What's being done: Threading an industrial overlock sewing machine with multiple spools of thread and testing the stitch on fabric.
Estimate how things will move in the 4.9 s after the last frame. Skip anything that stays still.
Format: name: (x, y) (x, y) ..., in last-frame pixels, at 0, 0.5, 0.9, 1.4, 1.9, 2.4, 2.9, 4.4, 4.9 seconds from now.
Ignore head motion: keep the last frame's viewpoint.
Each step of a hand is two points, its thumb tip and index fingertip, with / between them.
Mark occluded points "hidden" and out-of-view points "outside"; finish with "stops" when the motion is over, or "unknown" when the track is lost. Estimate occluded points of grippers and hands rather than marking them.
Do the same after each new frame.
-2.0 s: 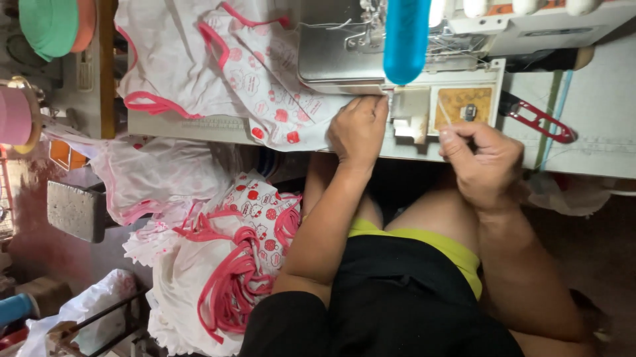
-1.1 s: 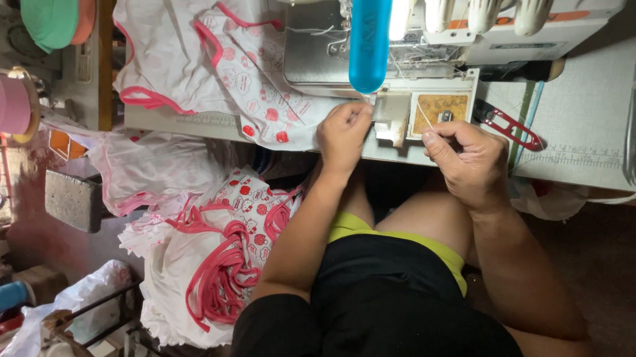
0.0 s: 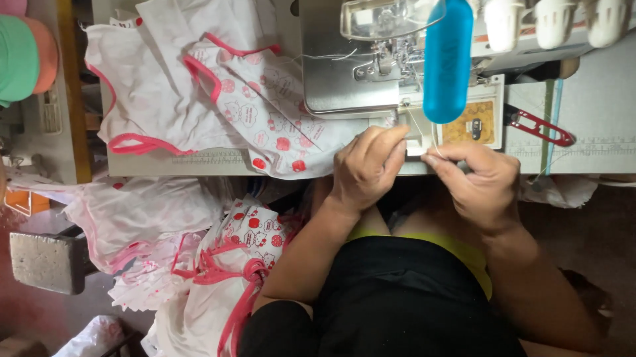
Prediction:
red thread snips: (539, 126) (539, 126) (539, 126) (539, 126) (539, 126) (517, 120) (539, 125) (618, 143) (605, 152)
white sewing thread: (419, 131) (418, 124) (427, 126) (476, 187) hidden hidden hidden hidden hidden
left hand: (403, 140)/(406, 131) (419, 147)/(434, 146) (393, 143)/(423, 137) (404, 119)/(422, 118) (390, 125)/(413, 117) (433, 114)/(402, 135) (433, 110)/(400, 128) (419, 114)/(391, 117) (421, 114)/(417, 124)
right hand: (429, 154)/(429, 151) (437, 116)/(439, 120) (437, 138)/(439, 128) (487, 192)/(491, 186) (506, 172)/(521, 164) (516, 139)/(526, 123) (556, 121)/(557, 124) (595, 139)/(631, 140) (431, 124)/(427, 116)

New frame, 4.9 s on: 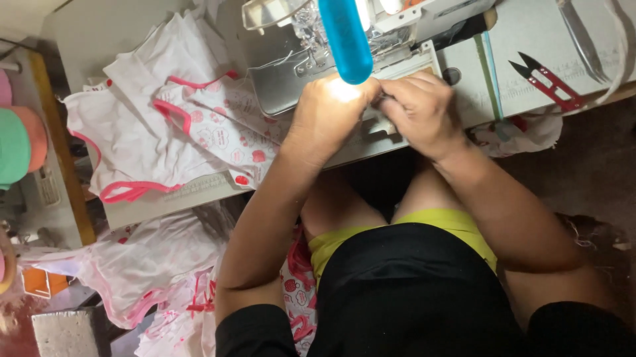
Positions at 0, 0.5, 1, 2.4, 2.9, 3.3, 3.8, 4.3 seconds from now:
white sewing thread: hidden (386, 95) (383, 81) (373, 103) (372, 97) (370, 97) (366, 105) (360, 103)
left hand: (365, 89)/(364, 98) (372, 92)/(368, 91) (339, 94)/(379, 85) (357, 110)/(371, 102) (365, 112)/(371, 100) (367, 104)/(368, 103) (356, 113)/(360, 117) (339, 115)/(349, 109)
right hand: (380, 98)/(374, 91) (395, 93)/(399, 96) (369, 69)/(387, 89) (365, 114)/(372, 102) (377, 94)/(382, 103) (373, 97)/(375, 102) (371, 95)/(376, 102) (363, 100)/(371, 106)

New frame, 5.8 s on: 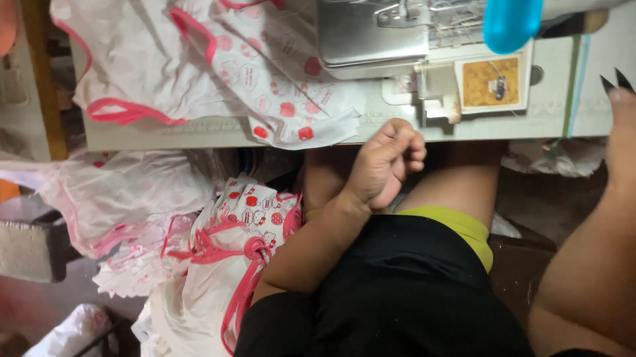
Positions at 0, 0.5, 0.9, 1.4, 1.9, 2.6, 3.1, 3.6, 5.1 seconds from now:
red thread snips: hidden hidden hidden (480, 55) (552, 66) outside (628, 79) (635, 72) (606, 66)
white sewing thread: (416, 107) (429, 105) (439, 103) (452, 101) (445, 92) outside outside outside hidden
left hand: (408, 133)/(406, 136) (456, 98)/(444, 109) (468, 101)/(474, 100) (455, 118)/(457, 122) (453, 118)/(451, 122) (367, 74)/(374, 58) (389, 20)/(391, 30) (380, 7)/(374, 28) unknown

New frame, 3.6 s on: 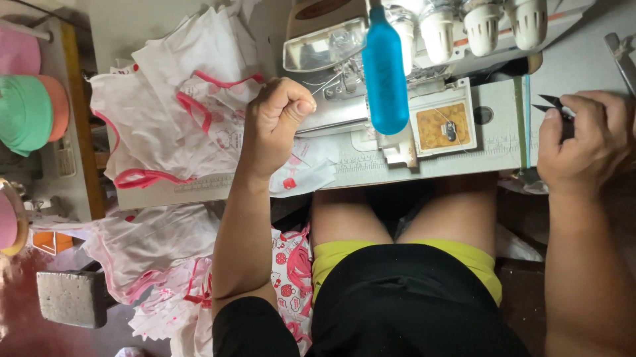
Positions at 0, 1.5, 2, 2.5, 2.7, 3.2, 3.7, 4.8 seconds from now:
red thread snips: (560, 110) (568, 91) (577, 107) (555, 113) (555, 106) (555, 114) (558, 110) (555, 107)
white sewing thread: (326, 84) hidden hidden (318, 63) (315, 66) (307, 78) (311, 78) (200, 32)
right hand: (559, 109)/(564, 103) (559, 113)/(565, 90) (572, 108)/(574, 94) (552, 114)/(553, 104) (567, 111)/(571, 98) (557, 112)/(561, 105) (561, 112)/(565, 102) (558, 110)/(565, 97)

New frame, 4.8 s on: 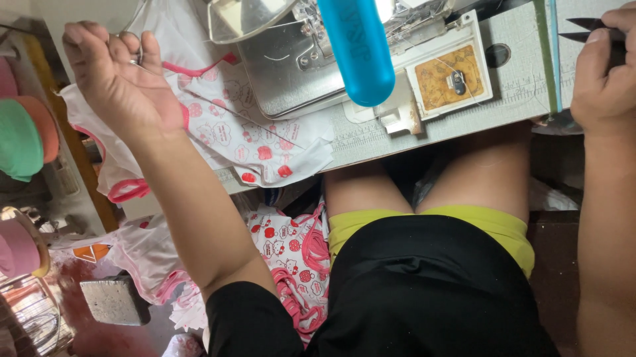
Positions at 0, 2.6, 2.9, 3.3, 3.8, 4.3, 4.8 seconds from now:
red thread snips: (594, 31) hidden (574, 38) (572, 39) (568, 42) (563, 45) hidden
white sewing thread: (139, 20) hidden hidden (291, 51) stops
left hand: (74, 28)/(99, 37) (280, 101)/(272, 87) (286, 82)/(288, 85) (278, 82)/(283, 85) stops

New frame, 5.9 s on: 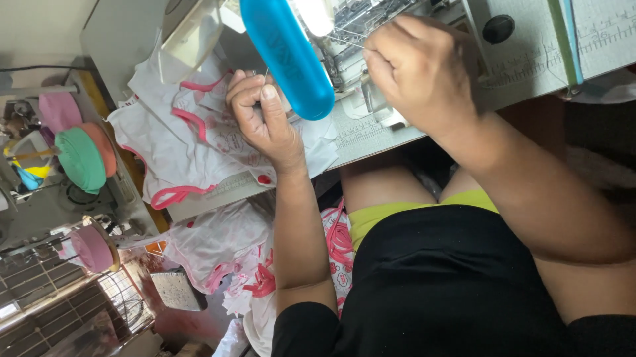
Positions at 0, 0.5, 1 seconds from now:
white sewing thread: (346, 40) (266, 62) (252, 70)
left hand: (265, 91)/(268, 92) (249, 100)/(261, 96) (212, 123)/(195, 121)
right hand: (372, 39)/(374, 54) (478, 30)/(481, 9) outside

